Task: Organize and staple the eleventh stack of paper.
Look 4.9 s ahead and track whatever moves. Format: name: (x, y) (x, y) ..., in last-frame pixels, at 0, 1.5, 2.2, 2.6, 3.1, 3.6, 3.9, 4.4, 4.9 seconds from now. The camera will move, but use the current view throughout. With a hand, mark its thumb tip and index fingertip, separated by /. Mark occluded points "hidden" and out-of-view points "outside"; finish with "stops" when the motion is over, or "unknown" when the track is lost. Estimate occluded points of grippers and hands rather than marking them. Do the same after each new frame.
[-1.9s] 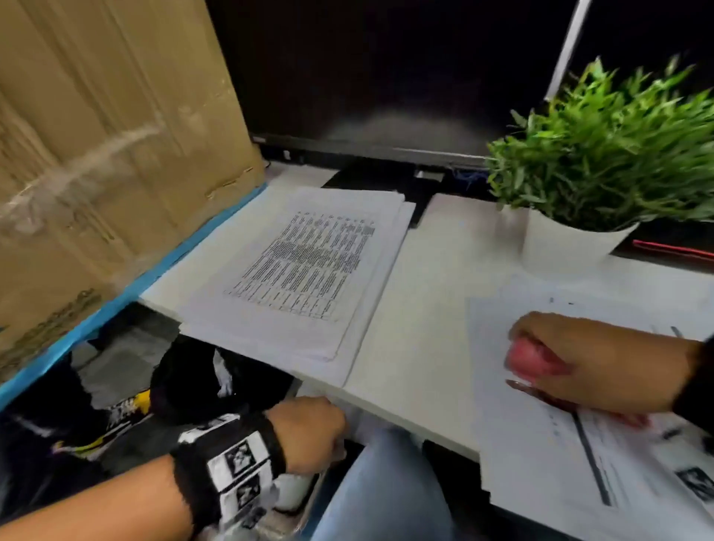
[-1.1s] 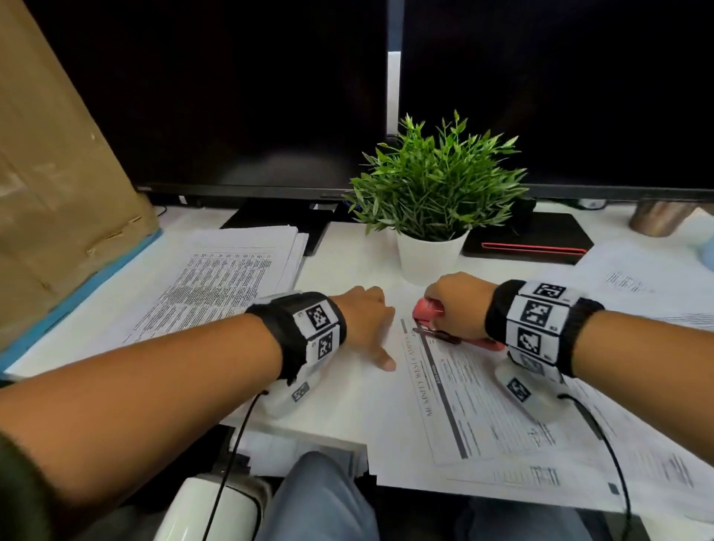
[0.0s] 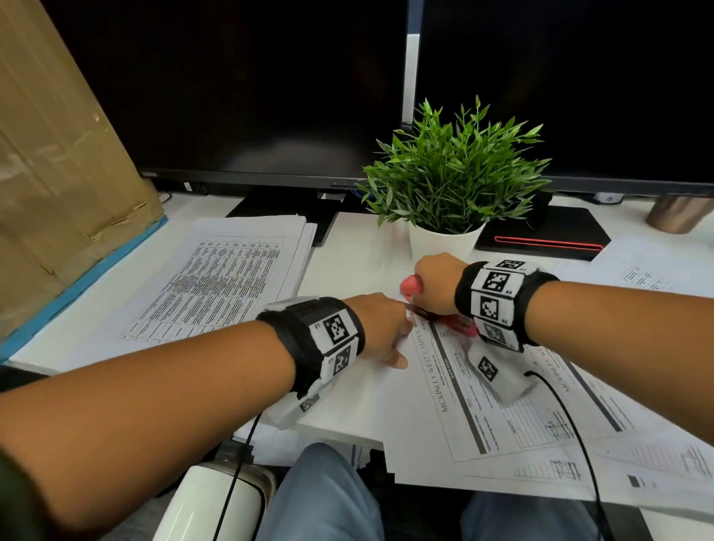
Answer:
pink stapler: (433, 306) (410, 322) (404, 331) (402, 324) (433, 335) (432, 317) (412, 310) (405, 322) hidden
stack of gate pass forms: (508, 402) (510, 418) (518, 429) stops
left hand: (409, 361)/(401, 333) (393, 367)/(375, 323) (401, 354)/(399, 325) (406, 362)/(397, 318) (407, 366)/(397, 313) (379, 313)/(383, 313) (372, 310)/(384, 322) (336, 343)/(348, 346) unknown
right hand: (411, 290)/(425, 294) (392, 339)/(398, 311) (389, 340)/(392, 318) (392, 338)/(399, 314) (393, 335)/(413, 334) (395, 313)/(411, 291) (374, 311)/(392, 285) (366, 334)/(388, 300) unknown

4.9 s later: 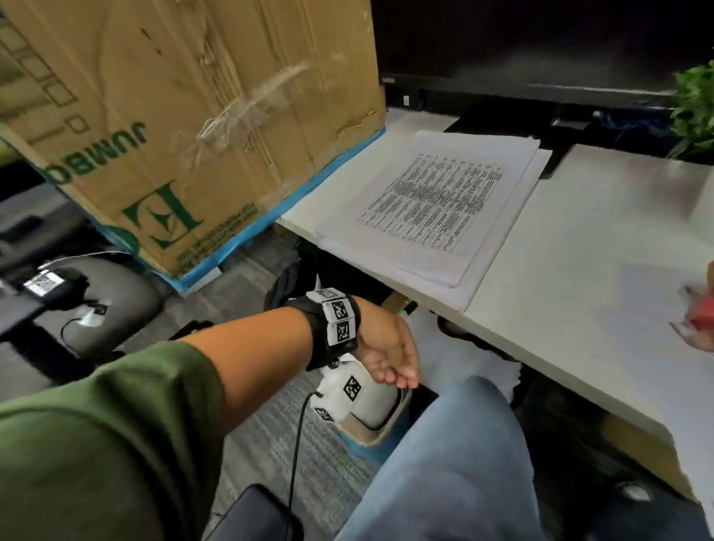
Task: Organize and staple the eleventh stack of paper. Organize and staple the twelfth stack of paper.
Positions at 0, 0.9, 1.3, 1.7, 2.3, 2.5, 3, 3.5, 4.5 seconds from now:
stack of gate pass forms: (675, 357) (675, 357) (675, 357) (675, 357) (678, 435) (662, 413) (648, 362) (649, 325) outside
white trash bin swing lid: (375, 402) hidden hidden (345, 367) hidden hidden hidden hidden hidden

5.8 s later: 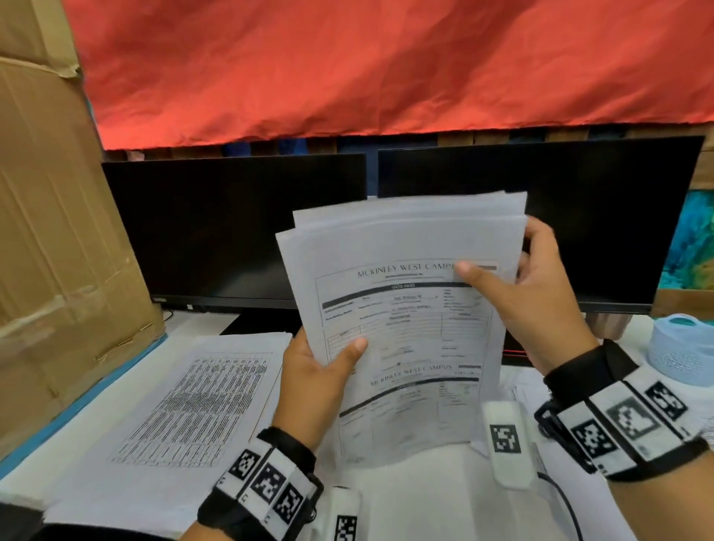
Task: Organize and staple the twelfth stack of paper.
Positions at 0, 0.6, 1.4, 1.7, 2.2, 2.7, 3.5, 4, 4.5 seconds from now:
stack of gate pass forms: (407, 335) (450, 320) (421, 425) (418, 419) (414, 410) (400, 419) (416, 358) (423, 357) (419, 350)
left hand: (363, 340)/(352, 314) (351, 361)/(352, 346) (333, 456)/(325, 394) (331, 434)/(320, 395) (331, 430)/(318, 394) (301, 397)/(286, 366) (350, 279)/(356, 265) (353, 296)/(357, 275) (355, 298)/(367, 286)
right hand: (458, 267)/(499, 214) (522, 250)/(528, 238) (550, 402)/(550, 361) (547, 389)/(535, 366) (537, 380)/(522, 374) (515, 361)/(508, 364) (514, 279)/(518, 244) (488, 288)/(482, 273) (477, 305)/(467, 290)

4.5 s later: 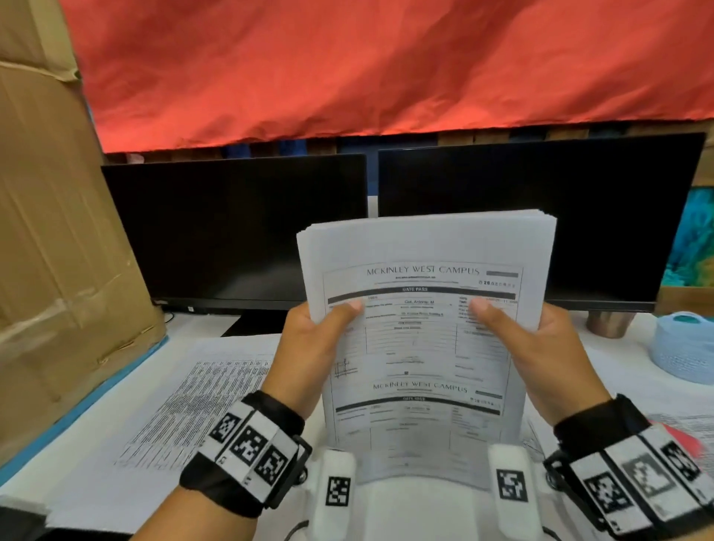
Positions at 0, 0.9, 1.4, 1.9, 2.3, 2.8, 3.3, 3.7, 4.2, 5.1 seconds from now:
pink stapler: (683, 440) (645, 439) (633, 439) (609, 418) (511, 276) (356, 299) (335, 321) (337, 329) (354, 324) (389, 320)
stack of gate pass forms: (422, 351) (431, 357) (388, 414) (401, 464) (409, 471) (401, 486) (420, 499) (408, 517) (402, 517) (412, 502)
left hand: (357, 300)/(369, 288) (368, 345)/(371, 330) (338, 381)/(349, 371) (338, 464)/(354, 451) (341, 467)/(360, 462) (346, 487)/(363, 490) (346, 476)/(362, 453) (347, 428)/(357, 405) (375, 380)/(385, 426) (336, 467)/(351, 478)
right hand: (480, 306)/(470, 291) (479, 317)/(472, 296) (592, 421)/(615, 400) (583, 417)/(627, 420) (496, 254)/(501, 233) (360, 248)/(368, 265) (343, 252)/(356, 308) (341, 269)/(360, 326) (354, 268)/(369, 319) (383, 263)/(390, 291)

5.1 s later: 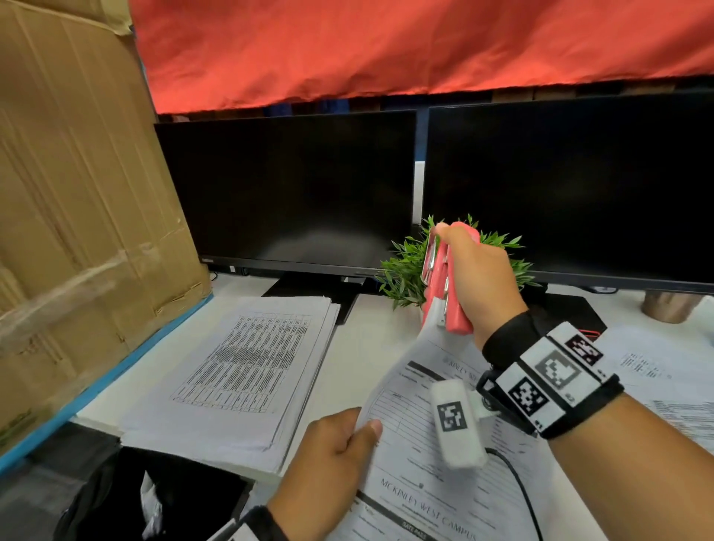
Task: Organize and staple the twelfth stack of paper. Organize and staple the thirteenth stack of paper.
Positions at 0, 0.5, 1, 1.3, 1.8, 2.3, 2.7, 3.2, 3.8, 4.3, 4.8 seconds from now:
pink stapler: (446, 277) (476, 271) hidden hidden hidden hidden hidden hidden outside (595, 436) (461, 420)
stack of gate pass forms: (452, 457) (462, 457) hidden hidden hidden (249, 347) stops
stack of sheets printed with tables: (681, 424) (681, 424) (681, 424) (681, 424) (681, 424) (681, 424) (681, 424) outside outside (548, 463) (523, 500)
left hand: (378, 418)/(391, 430) (399, 370)/(385, 401) unknown
right hand: (437, 222)/(441, 252) (489, 214)/(467, 250) unknown

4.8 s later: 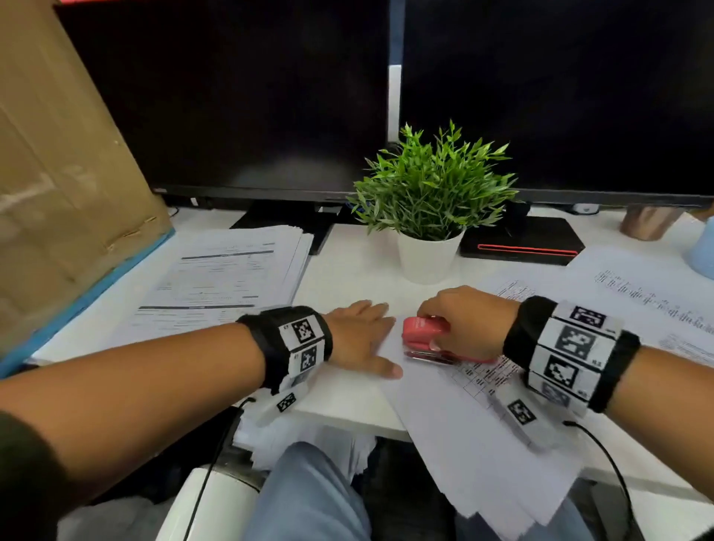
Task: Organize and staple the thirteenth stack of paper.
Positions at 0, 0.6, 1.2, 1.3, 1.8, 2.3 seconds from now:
pink stapler: (435, 339) (408, 339) (404, 347) (398, 345) (381, 359) (389, 338)
stack of sheets printed with tables: (491, 407) (493, 413) (493, 413) (493, 413) (500, 386) (483, 403)
left hand: (399, 374)/(393, 318) (402, 388)/(392, 316) (403, 387)/(390, 320) (404, 387)/(390, 326) (407, 389)/(392, 323) (405, 380)/(385, 326)
right hand: (430, 330)/(419, 322) (401, 340)/(396, 332) (376, 355)/(394, 341) (375, 356)/(381, 329) (386, 356)/(369, 335) (376, 352)/(379, 321)

